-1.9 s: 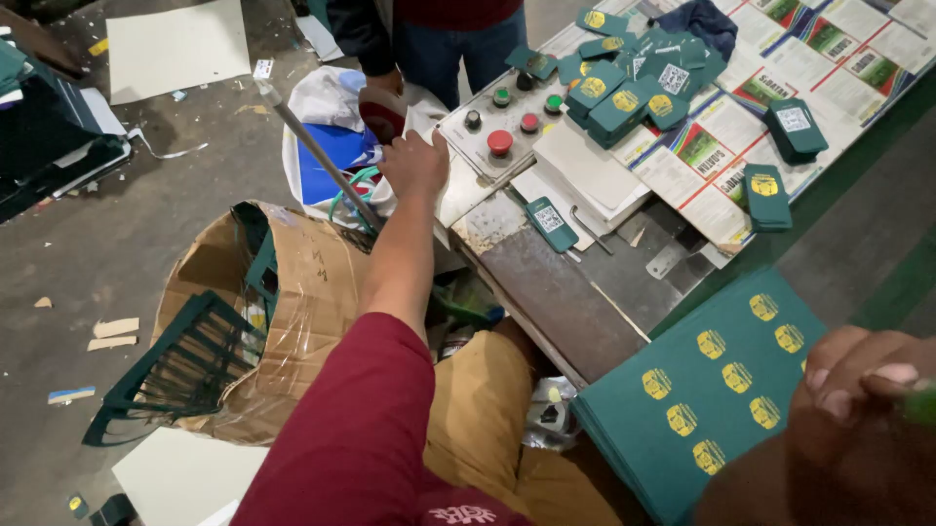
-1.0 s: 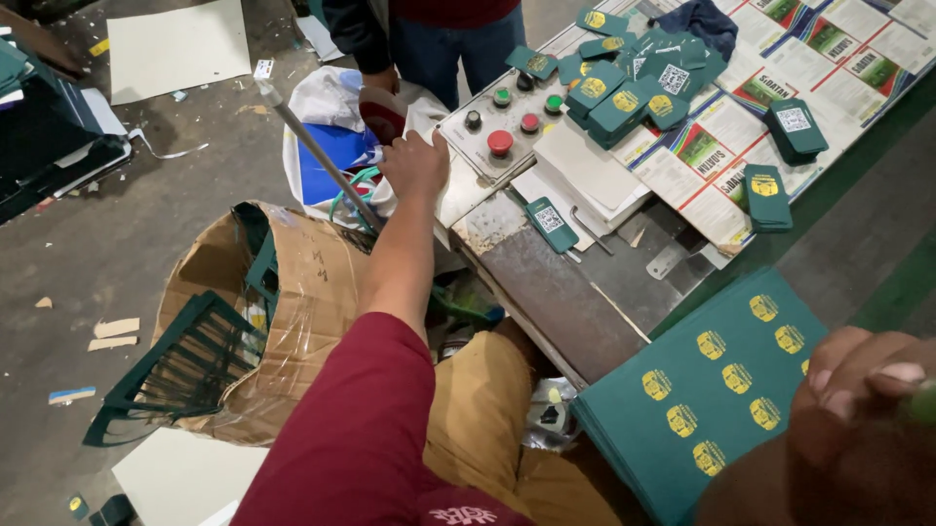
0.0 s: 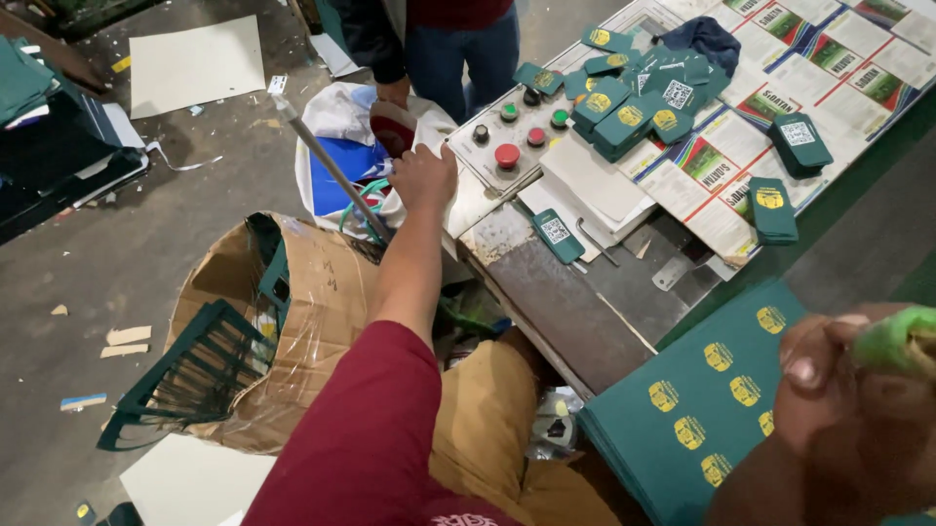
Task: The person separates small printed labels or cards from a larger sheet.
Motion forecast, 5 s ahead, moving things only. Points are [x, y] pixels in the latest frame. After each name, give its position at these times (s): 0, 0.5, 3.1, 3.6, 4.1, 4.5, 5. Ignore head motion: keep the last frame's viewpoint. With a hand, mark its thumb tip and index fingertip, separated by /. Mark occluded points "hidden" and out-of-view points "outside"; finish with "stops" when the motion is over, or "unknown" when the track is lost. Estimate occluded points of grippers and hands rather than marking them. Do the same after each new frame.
green rolled snack in clear plastic wrapper: [898, 342] hidden outside outside outside outside [927, 379]

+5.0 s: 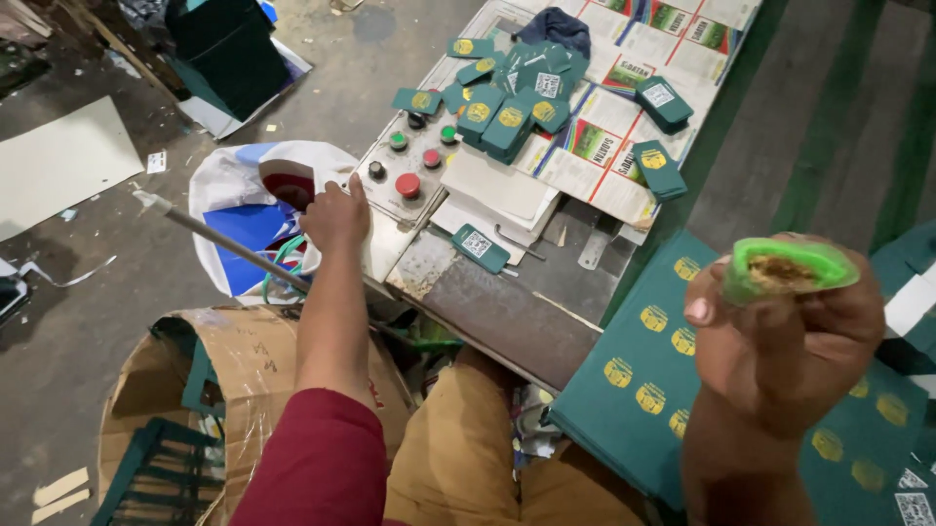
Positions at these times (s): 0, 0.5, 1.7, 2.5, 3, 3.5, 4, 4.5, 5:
green rolled snack in clear plastic wrapper: [788, 272] [788, 259] [785, 259] [774, 257] [766, 258] [765, 256] [769, 259] [755, 258] [744, 262]
right hand: [766, 296]/[769, 278] [765, 286]/[792, 246] [759, 269]/[769, 232] [750, 284]/[751, 248] [763, 283]/[745, 261] [734, 287]/[749, 253] [763, 285]/[747, 261] [739, 295]/[729, 255] [741, 288]/[732, 272]

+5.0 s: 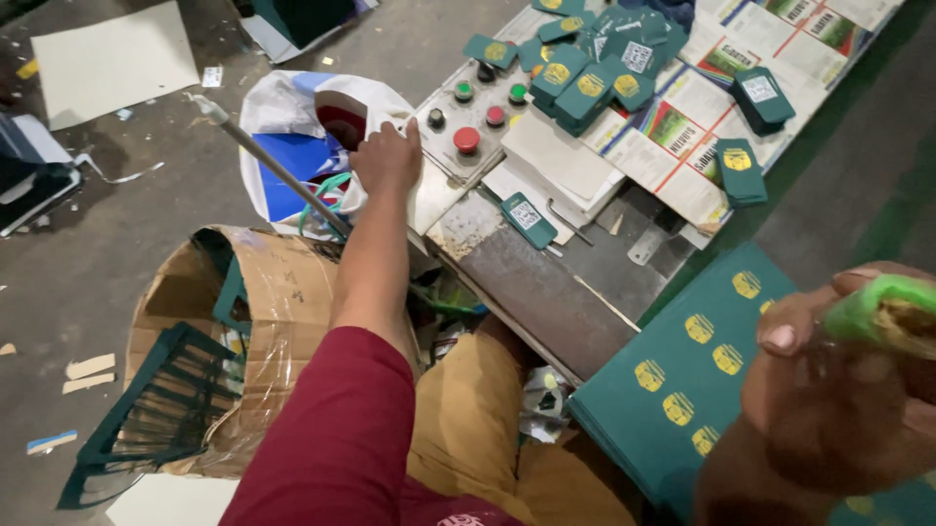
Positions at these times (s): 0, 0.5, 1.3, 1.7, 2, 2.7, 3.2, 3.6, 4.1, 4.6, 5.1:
green rolled snack in clear plastic wrapper: [883, 316] [882, 313] outside outside outside outside hidden hidden hidden hidden hidden
left hand: [414, 120]/[391, 136] [414, 123]/[391, 138] [419, 117]/[394, 134] [421, 119]/[396, 134] [423, 121]/[397, 138] [429, 120]/[403, 137] [432, 113]/[404, 129] [427, 124]/[400, 139] [427, 129]/[399, 144] stops
right hand: [872, 345]/[862, 323] [895, 350]/[853, 303] [912, 307]/[901, 302] [930, 318]/[898, 312] [898, 290]/[894, 281] [900, 284]/[912, 248] outside outside outside outside outside

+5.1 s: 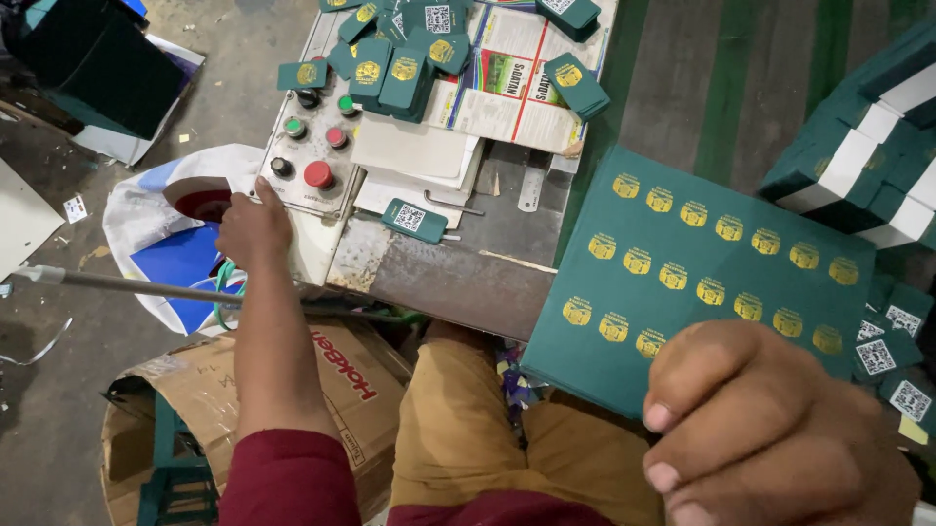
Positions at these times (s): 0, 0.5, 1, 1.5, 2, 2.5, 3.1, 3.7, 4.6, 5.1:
green rolled snack in clear plastic wrapper: hidden [557, 219] [572, 278] [580, 326] [528, 382] [557, 368] [525, 381] [499, 424] [494, 402] [491, 402]
left hand: [260, 180]/[248, 208] [258, 165]/[248, 192] [251, 157]/[241, 187] [245, 153]/[234, 181] [250, 158]/[232, 178] [252, 167]/[225, 175] [457, 369]/[452, 347] [217, 405]/[207, 404] [142, 506]/[139, 507] [46, 367]/[43, 366]
right hand: outside/[700, 508] [604, 189]/[607, 171] [624, 268]/[609, 246] [623, 319]/[655, 310] [555, 391]/[570, 388] [578, 377]/[581, 367] [518, 402]/[526, 398] [504, 406]/[502, 394] [520, 396]/[517, 389] [522, 393]/[518, 384]

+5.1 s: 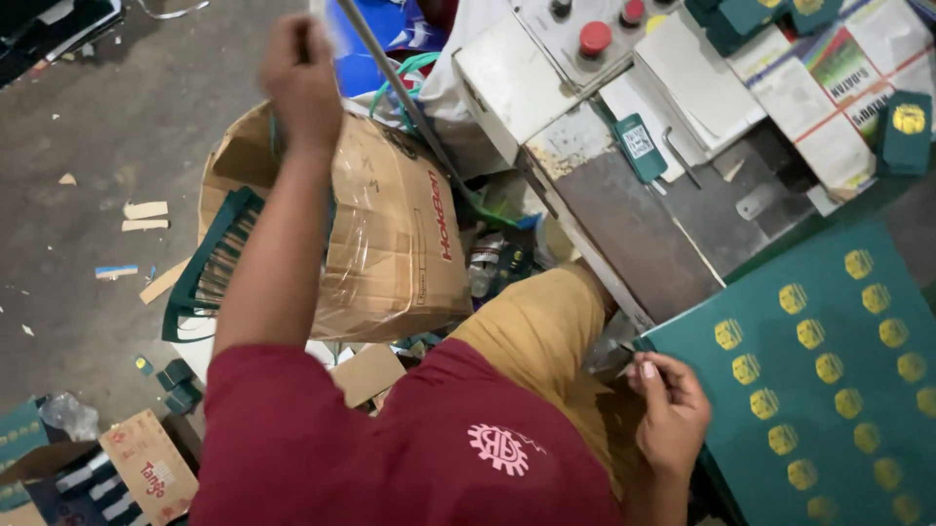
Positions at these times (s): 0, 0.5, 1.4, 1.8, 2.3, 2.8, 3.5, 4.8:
batch of green sheets with gold logos: [819, 373] [819, 373] [819, 373] [821, 413] [799, 419] [806, 440] [841, 418] [825, 385]
left hand: [316, 28]/[313, 25] outside [626, 319]/[632, 293] [648, 374]/[664, 331] [662, 370]/[667, 315] [697, 326]/[708, 303] [717, 333]/[718, 311] [712, 343]/[729, 327]
right hand: [648, 367]/[649, 358] [665, 390]/[667, 381] outside outside outside [725, 458]/[779, 444] [706, 368]/[762, 365] [742, 368]/[741, 377]

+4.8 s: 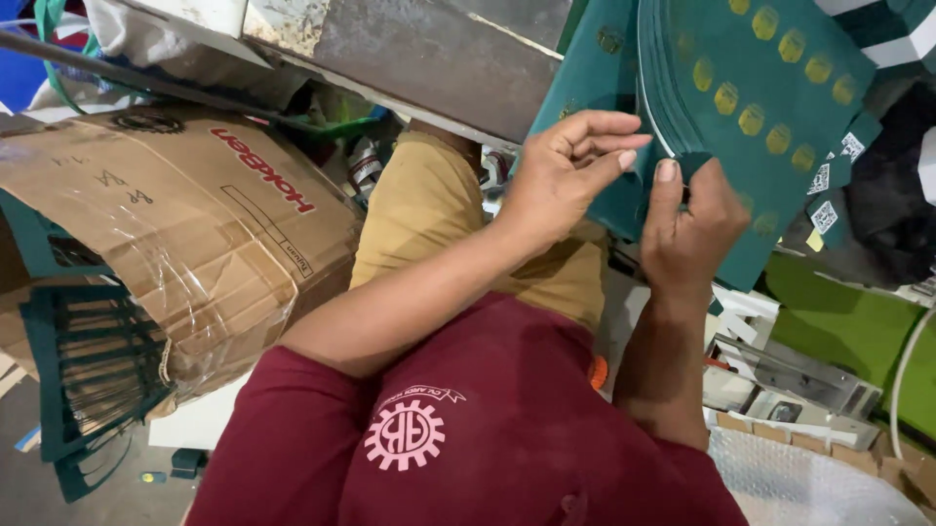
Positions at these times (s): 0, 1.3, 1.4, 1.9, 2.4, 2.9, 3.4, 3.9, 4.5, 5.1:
batch of green sheets with gold logos: [753, 117] [753, 116] [747, 117] [745, 104] [727, 117] [739, 108] [732, 127] [718, 139] [720, 134] [850, 126]
left hand: [626, 155]/[634, 124] [634, 136]/[668, 100] [638, 134]/[674, 101] [636, 46]/[615, 32] [634, 105]/[634, 84] [638, 86]/[646, 73] [675, 37]/[664, 44] [701, 23]/[653, 17] [678, 19]/[649, 29] [686, 73]/[705, 23]
right hand: [666, 161]/[670, 169] [655, 166]/[667, 162] [626, 170]/[670, 161] [642, 160]/[673, 170] [565, 256]/[574, 248] [840, 317]/[789, 256] [904, 291]/[820, 234] [846, 226]/[811, 208] [819, 220]/[806, 208] [858, 260]/[898, 238]

